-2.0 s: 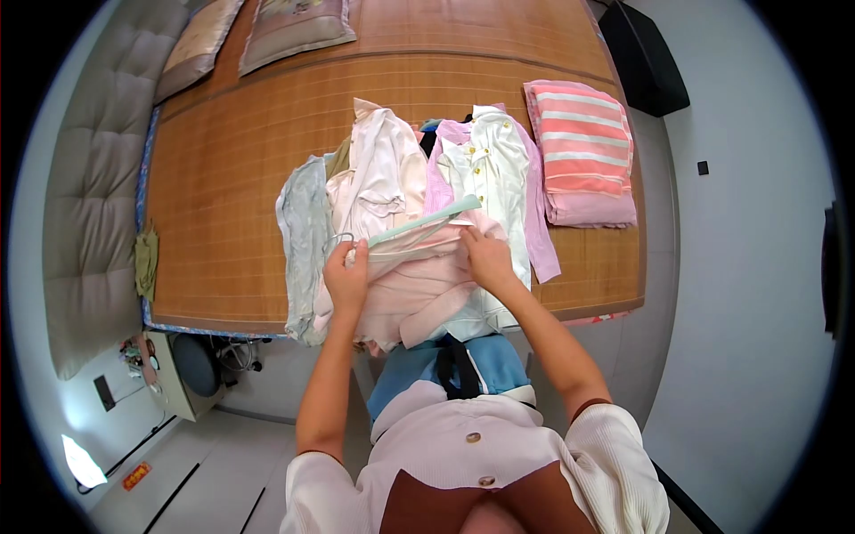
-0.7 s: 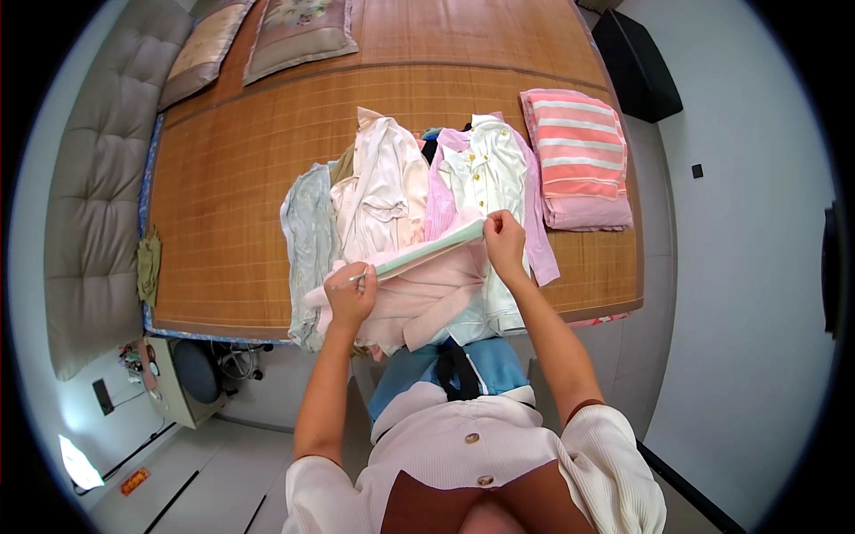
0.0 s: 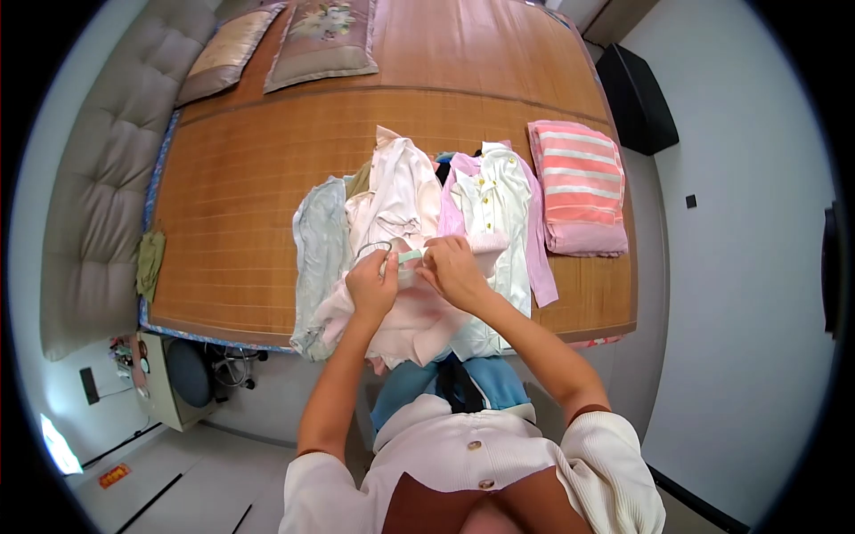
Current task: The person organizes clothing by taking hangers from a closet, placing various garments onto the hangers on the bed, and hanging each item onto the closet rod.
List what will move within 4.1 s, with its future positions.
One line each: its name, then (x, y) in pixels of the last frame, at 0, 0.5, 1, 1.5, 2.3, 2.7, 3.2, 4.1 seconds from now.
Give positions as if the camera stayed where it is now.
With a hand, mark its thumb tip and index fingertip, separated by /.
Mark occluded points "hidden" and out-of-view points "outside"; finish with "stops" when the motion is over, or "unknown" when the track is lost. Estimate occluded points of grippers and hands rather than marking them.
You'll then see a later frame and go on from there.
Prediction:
pink short-sleeved top: (414, 315) (396, 327) (402, 388) (399, 486) outside outside outside outside
mint green hanger: (406, 256) (348, 334) (407, 503) outside outside hidden hidden hidden
left hand: (396, 257)/(390, 260) (303, 340)/(307, 336) (378, 466)/(366, 461) outside outside outside outside outside
right hand: (424, 269)/(427, 252) (394, 302)/(387, 297) (394, 436)/(384, 438) outside outside outside unknown

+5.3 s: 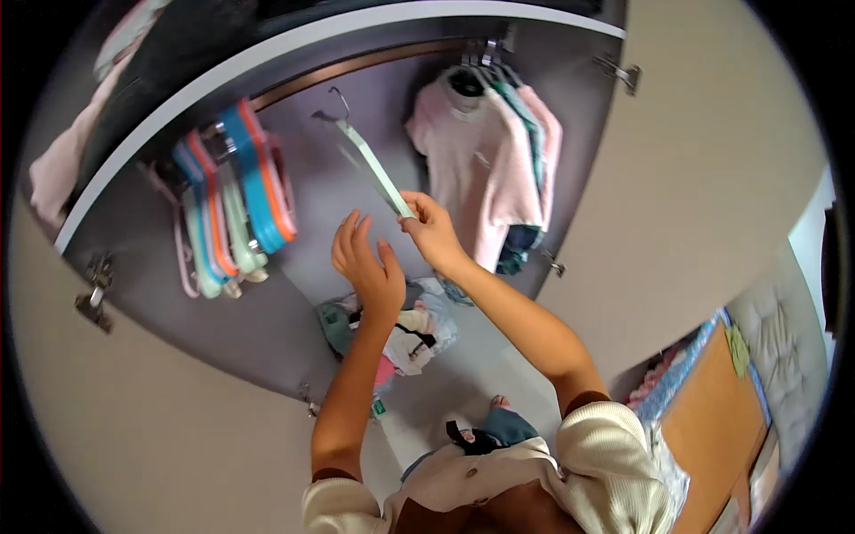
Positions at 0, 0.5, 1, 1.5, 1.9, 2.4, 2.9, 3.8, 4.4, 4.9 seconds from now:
mint green hanger: (358, 142) (579, 302) (670, 492) outside outside outside outside outside outside outside
pale pinkish-white T-shirt: (638, 527) (638, 527) (638, 527) (638, 527) (638, 527) (629, 530) outside outside (613, 532) (609, 530)
left hand: (380, 242)/(367, 217) (604, 274)/(596, 239) (690, 494)/(693, 482) outside (655, 519)/(663, 517) (640, 514)/(644, 510) (655, 527)/(654, 530) outside (637, 526)/(640, 522) (649, 514)/(651, 511)
right hand: (398, 221)/(394, 199) (600, 351)/(602, 346) (665, 493)/(667, 491) outside outside outside outside outside outside outside

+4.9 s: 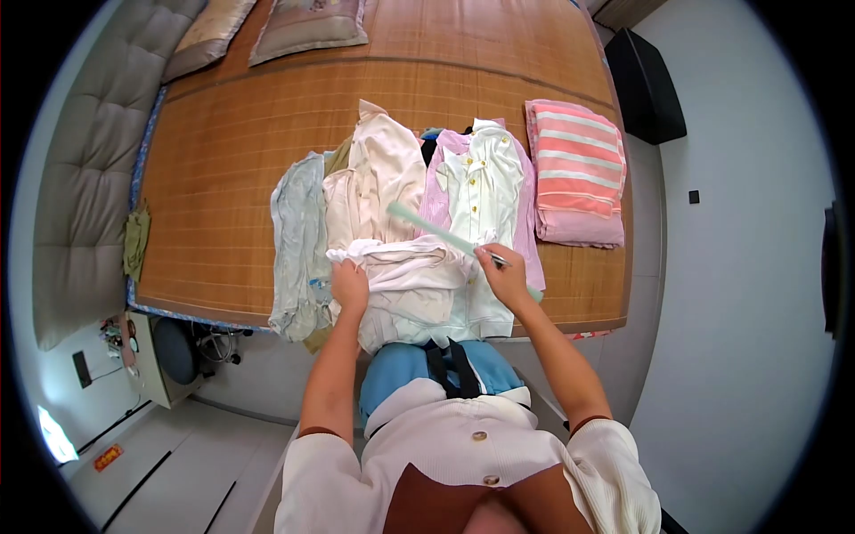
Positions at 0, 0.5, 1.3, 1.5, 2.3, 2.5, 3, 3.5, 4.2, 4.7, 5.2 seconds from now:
mint green hanger: (470, 250) (444, 269) (468, 255) (443, 263) (408, 227) (392, 236) (333, 252) (309, 259) (289, 278) (315, 298) (286, 314)
pale pinkish-white T-shirt: (405, 271) (405, 285) (393, 270) (391, 277) (403, 308) (394, 308) (388, 292) (374, 305) (356, 296) (351, 326) (334, 327)
left hand: (356, 266)/(352, 269) (394, 255)/(392, 254) (325, 245)/(332, 244) (358, 246)/(351, 242) (398, 237)/(384, 236) (380, 239)/(365, 246) (320, 254)/(312, 267) (286, 260)/(286, 278) (274, 264)/(272, 276) (304, 283)/(302, 286) (275, 321)/(264, 306)
right hand: (477, 254)/(478, 252) (447, 269)/(449, 268) (464, 235)/(464, 255) (449, 240)/(451, 259) (402, 289)/(394, 264) (414, 292)/(416, 275) (454, 260)/(456, 259) (444, 285)/(439, 276) (430, 234)/(428, 215) (343, 282)/(329, 275) (318, 295)/(305, 290)

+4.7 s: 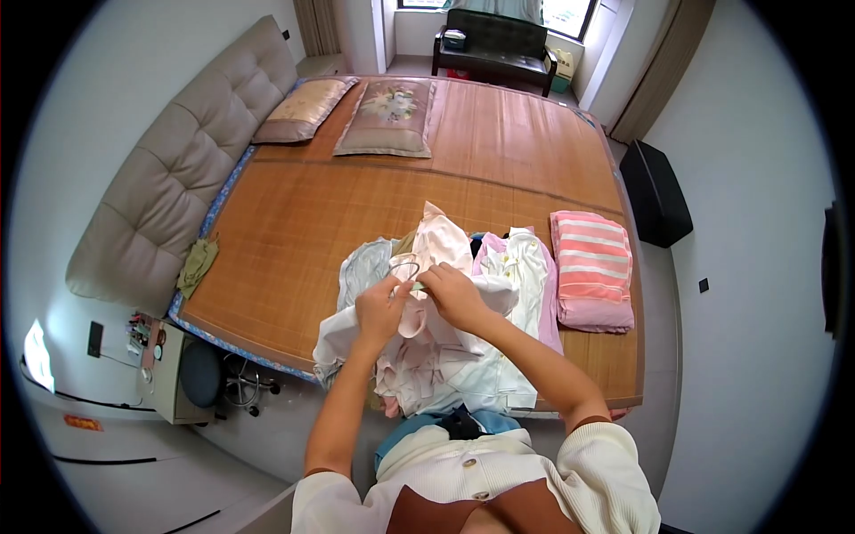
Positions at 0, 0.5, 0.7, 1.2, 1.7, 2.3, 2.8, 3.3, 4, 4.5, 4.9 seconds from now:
mint green hanger: (415, 286) (396, 288) (400, 316) (340, 496) outside hidden hidden hidden hidden hidden hidden
pale pinkish-white T-shirt: (421, 334) (410, 328) (413, 339) (385, 438) outside outside hidden hidden hidden hidden hidden
left hand: (405, 281)/(397, 291) (389, 289)/(381, 281) (385, 307)/(382, 298) (326, 516)/(319, 511) outside unknown
right hand: (428, 291)/(421, 282) (411, 293)/(406, 285) (411, 313)/(404, 306) (395, 445)/(374, 430) outside unknown

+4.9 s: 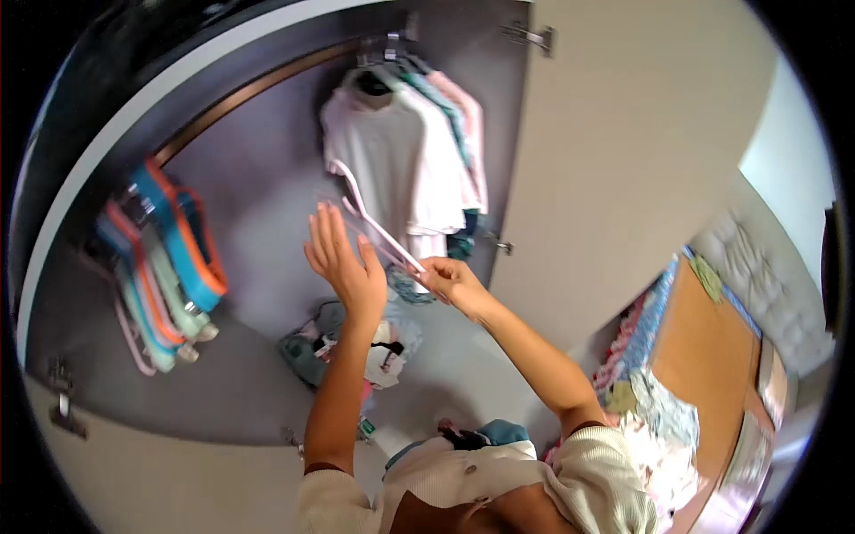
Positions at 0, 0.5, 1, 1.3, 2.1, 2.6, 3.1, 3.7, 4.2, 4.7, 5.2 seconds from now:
pink plastic hanger: (374, 227) (592, 333) (680, 436) (688, 453) outside outside (634, 517) (641, 524) outside (648, 523) (659, 519)
white blouse with gold buttons: (617, 531) (617, 531) (617, 531) (617, 531) (617, 531) (623, 531) (647, 494) (638, 497) (634, 502) (633, 493) (651, 504)
left hand: (361, 239)/(334, 207) (639, 303)/(631, 267) (704, 444)/(716, 424) (696, 480)/(709, 469) (655, 506)/(657, 506) (646, 523)/(645, 520) (689, 446)/(687, 444) (654, 486)/(657, 488) (658, 497)/(663, 496) (671, 467)/(673, 466) (679, 497)/(682, 497)
right hand: (419, 274)/(409, 272) (621, 384)/(617, 378) (659, 463)/(663, 469) (672, 472)/(671, 470) outside outside (636, 520)/(640, 521) (642, 526)/(642, 528) outside (651, 533)/(649, 533) (668, 518)/(672, 519)

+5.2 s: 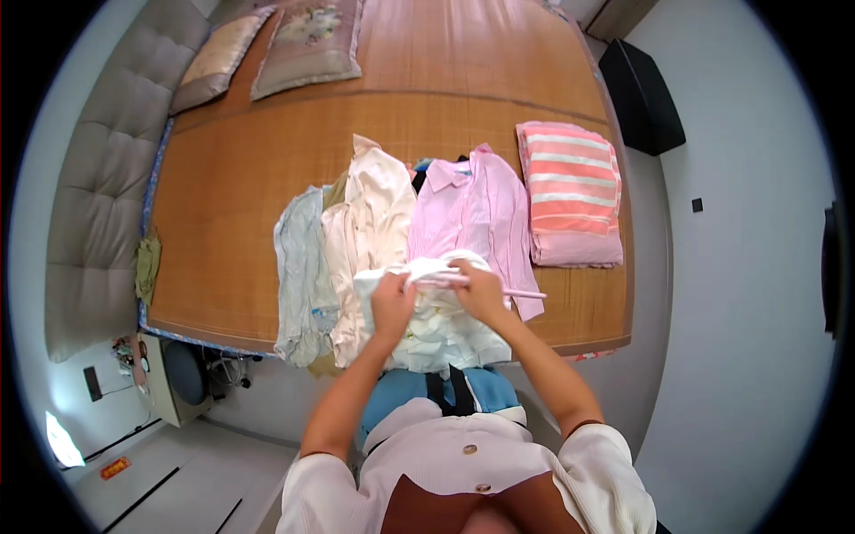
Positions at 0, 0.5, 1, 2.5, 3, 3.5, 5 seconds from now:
pink plastic hanger: (452, 279) (476, 263) (510, 241) (415, 286) (373, 287) (318, 298) (276, 357)
white blouse with gold buttons: (434, 314) (418, 316) (408, 289) (428, 345) (412, 340) (415, 323) (355, 398)
left hand: (412, 285)/(409, 276) (315, 280)/(326, 269) (286, 274)/(300, 276) (399, 287)/(390, 278) (350, 283)/(346, 284) (298, 296)/(300, 297) (260, 372)/(240, 362)
right hand: (451, 281)/(449, 265) (457, 245)/(470, 270) (502, 221)/(504, 247) (397, 284)/(410, 260) (409, 297)/(402, 287) (456, 248)/(462, 244) (293, 346)/(278, 342)

